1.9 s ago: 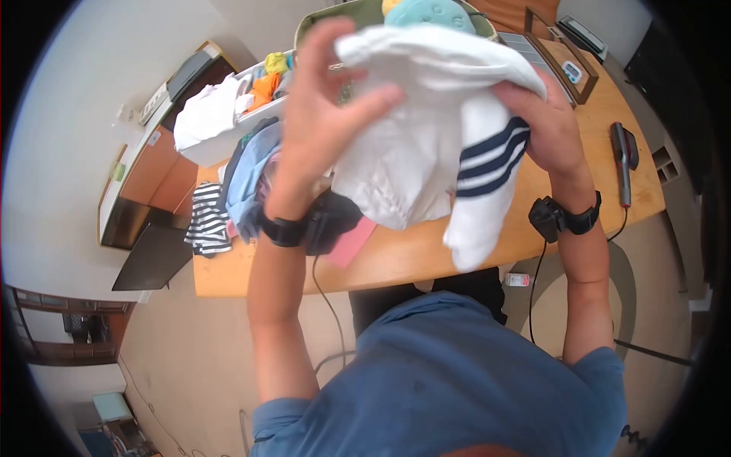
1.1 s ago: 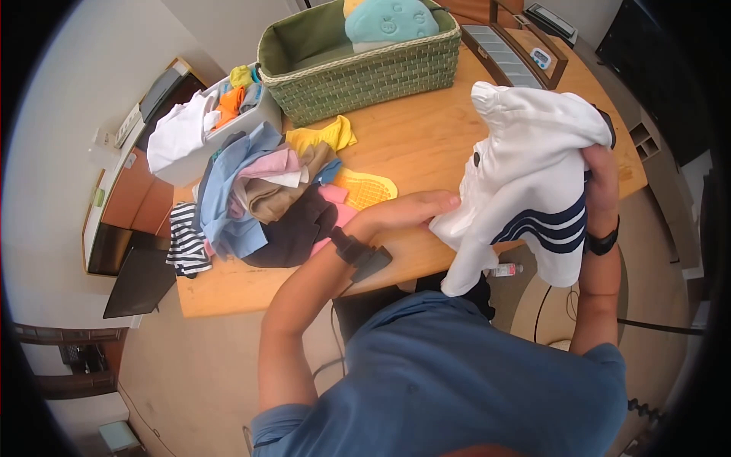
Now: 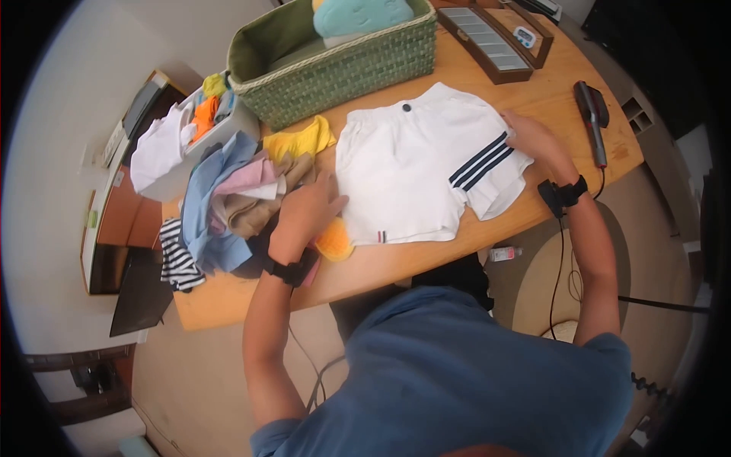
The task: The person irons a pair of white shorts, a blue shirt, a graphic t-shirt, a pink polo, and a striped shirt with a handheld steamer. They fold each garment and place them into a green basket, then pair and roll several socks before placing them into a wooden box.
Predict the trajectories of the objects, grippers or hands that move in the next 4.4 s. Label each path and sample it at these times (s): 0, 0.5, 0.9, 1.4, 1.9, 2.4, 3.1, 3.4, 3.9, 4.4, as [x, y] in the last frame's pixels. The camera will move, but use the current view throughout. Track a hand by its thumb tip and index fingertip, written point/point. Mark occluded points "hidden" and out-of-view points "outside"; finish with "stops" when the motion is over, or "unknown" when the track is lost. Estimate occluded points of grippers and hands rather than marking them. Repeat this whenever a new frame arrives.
gray and pink handheld steamer: [592, 118] [590, 112] [592, 118] [490, 111] [436, 114] [431, 134] [493, 139] [465, 159] [518, 158] [420, 134]
left hand: [343, 201]/[326, 176] [374, 163]/[369, 142] [370, 170]/[366, 151] [357, 159]/[356, 141] [357, 167]/[355, 148] stops
right hand: [510, 140]/[503, 116] [592, 119]/[601, 106] [591, 135]/[597, 129] [540, 162]/[533, 151] [499, 156]/[493, 148] [492, 187]/[487, 178] [526, 185]/[523, 176] [509, 211]/[500, 197] [545, 204]/[541, 190] [484, 184]/[475, 170]

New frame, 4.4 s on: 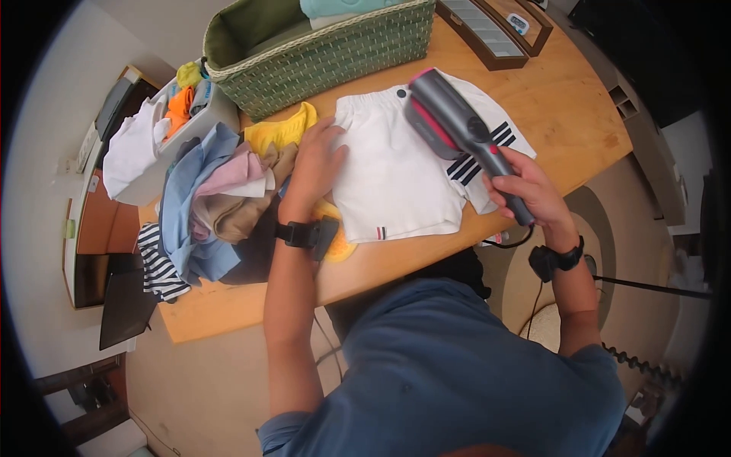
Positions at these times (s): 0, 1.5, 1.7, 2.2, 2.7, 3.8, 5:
white shorts with navy stripes: [417, 158] [417, 158] [426, 152] [456, 183] [493, 159] [419, 154] [415, 162]
gray and pink handheld steamer: [460, 129] [557, 113] [559, 108] [596, 125] [596, 125] [596, 125] [441, 123]
left hand: [342, 151]/[342, 132] [336, 144]/[334, 126] [338, 149]/[326, 130] [453, 167]/[460, 152] [411, 167]/[403, 116] [346, 126]/[333, 95] [354, 168]/[351, 145]
right hand: [495, 178]/[483, 162] [564, 153]/[565, 135] [561, 140]/[568, 124] [460, 126]/[440, 125] [524, 157]/[490, 108] [495, 107]/[488, 89] [485, 174]/[479, 166]

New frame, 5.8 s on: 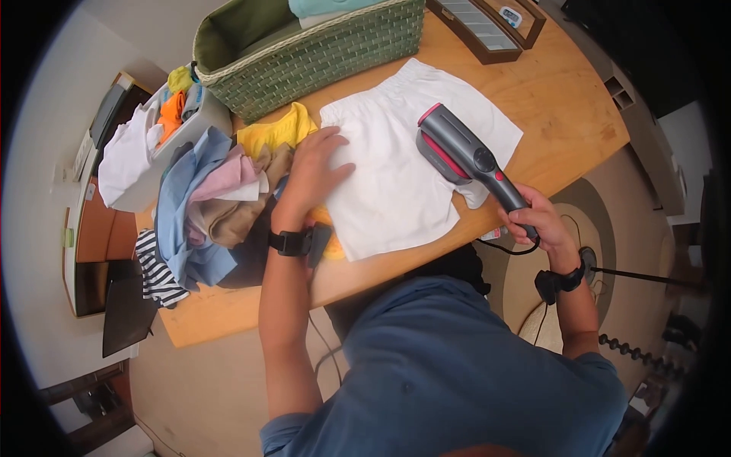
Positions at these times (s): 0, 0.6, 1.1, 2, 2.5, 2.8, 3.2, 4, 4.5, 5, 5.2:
white shorts with navy stripes: [409, 158] [409, 158] [409, 158] [409, 158] [428, 162] [458, 190] [493, 160] [394, 165] [395, 165] [400, 167] [404, 170]
gray and pink handheld steamer: [469, 158] [527, 135] [389, 137] [544, 122] [551, 114] stops
left hand: [346, 168]/[344, 143] [347, 167]/[344, 143] [323, 153]/[326, 132] [328, 149]/[322, 128] [377, 145]/[373, 111] [447, 178]/[459, 139] [414, 193]/[413, 148] [327, 168]/[329, 152] [320, 172]/[329, 167] [313, 188]/[332, 172] [323, 204]/[342, 176]
right hand: [512, 213]/[499, 198] [540, 189]/[535, 176] [440, 188]/[441, 183] [563, 182]/[562, 160] [516, 139]/[510, 115] [435, 166]/[413, 136] [531, 157]/[490, 115] [463, 203]/[450, 179] [478, 164]/[466, 153] [468, 215]/[453, 187] [481, 200]/[470, 185]

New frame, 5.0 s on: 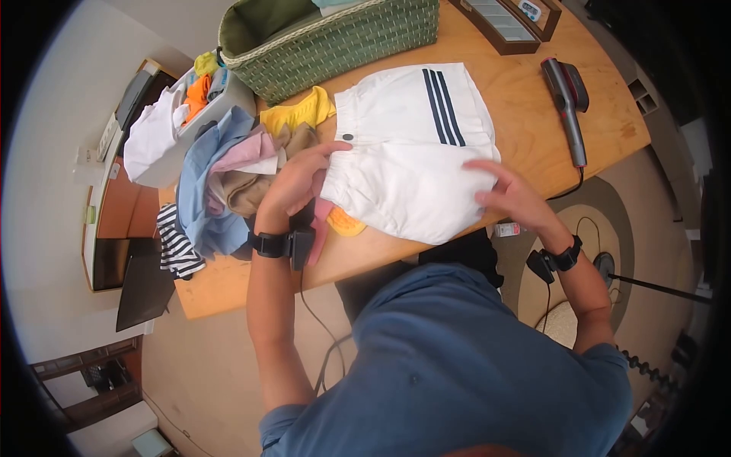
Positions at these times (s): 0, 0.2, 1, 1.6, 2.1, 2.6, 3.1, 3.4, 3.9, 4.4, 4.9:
white shorts with navy stripes: [413, 149] [417, 150] [414, 106] [412, 107] [411, 113] [412, 116] [418, 118] [418, 113] [425, 126] [438, 124] [440, 123]
left hand: [328, 164]/[348, 150] [337, 179]/[356, 154] [354, 128]/[338, 145] [357, 117]/[339, 124] [358, 135]/[358, 139] [362, 136]/[339, 128] [366, 119]/[341, 107] [363, 102]/[346, 90] [400, 78]/[381, 70] [404, 109]/[372, 85] [422, 116]/[397, 75]
right hand: [478, 196]/[464, 169] [490, 182]/[480, 167] [475, 133]/[470, 115] [414, 131]/[407, 112] [449, 123]/[442, 108] [445, 120]/[434, 103] [447, 116]/[437, 100] [406, 141]/[392, 123] [435, 114]/[425, 108] [461, 112]/[460, 82] [449, 109]/[444, 83]

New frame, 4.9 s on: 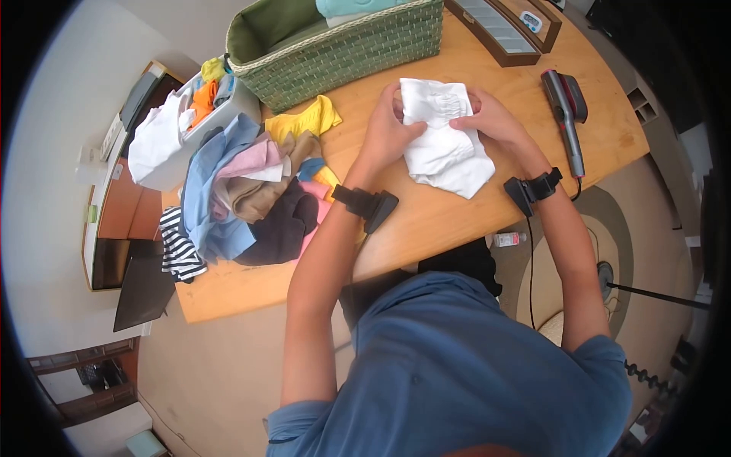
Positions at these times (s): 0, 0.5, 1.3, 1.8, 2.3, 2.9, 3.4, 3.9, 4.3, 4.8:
white shorts with navy stripes: [442, 135] [384, 82] [287, 22] hidden hidden [292, 39] stops
light blue button-up shirt: [203, 186] [203, 186] [203, 186] [203, 186] [164, 116] [349, 81] [353, 90] [336, 79] [434, 172] [446, 168]
left hand: [425, 128]/[401, 87] [348, 94]/[326, 73] [369, 125]/[371, 115] [373, 125]/[381, 126] [372, 126]/[381, 129] [314, 73]/[277, 57] [309, 23]/[304, 18] unknown
right hand: [451, 121]/[446, 96] [390, 73]/[386, 35] [267, 6]/[275, 4] [213, 110]/[208, 102] [143, 26]/[143, 26] [293, 26]/[295, 22] [393, 173]/[389, 99] [588, 90]/[568, 60] [506, 81]/[500, 74] [522, 112]/[511, 92]

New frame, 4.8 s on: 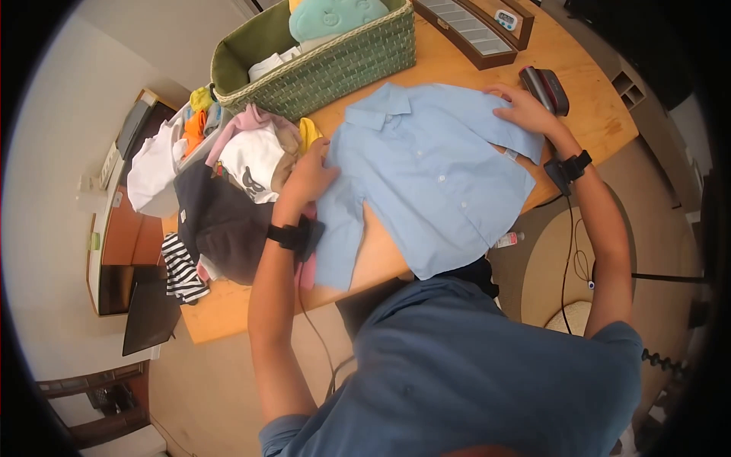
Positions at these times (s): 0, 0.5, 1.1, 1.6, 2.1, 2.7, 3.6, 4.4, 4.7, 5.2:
gray and pink handheld steamer: [545, 96] [545, 96] [545, 96] [545, 96] [547, 103] [546, 101] [559, 145] [492, 202] [520, 228] [550, 93]
light blue button-up shirt: [428, 177] [429, 187] [424, 191] stops
left hand: [336, 172]/[328, 144] [389, 205]/[391, 171] [371, 213]/[379, 175] [427, 160]/[428, 124] [426, 165]/[419, 125] [424, 167]/[417, 125] [426, 166]/[416, 124] [408, 144]/[415, 124] [408, 144]/[415, 124] [383, 143]/[384, 116]
right hand: [499, 114]/[487, 95] [505, 117]/[493, 99] [526, 128]/[521, 109] [526, 136]/[514, 120] [539, 130]/[539, 124] [563, 136]/[563, 124] [561, 171]/[559, 169] [538, 214]/[527, 207] [562, 236]/[550, 223] [562, 127]/[566, 107]

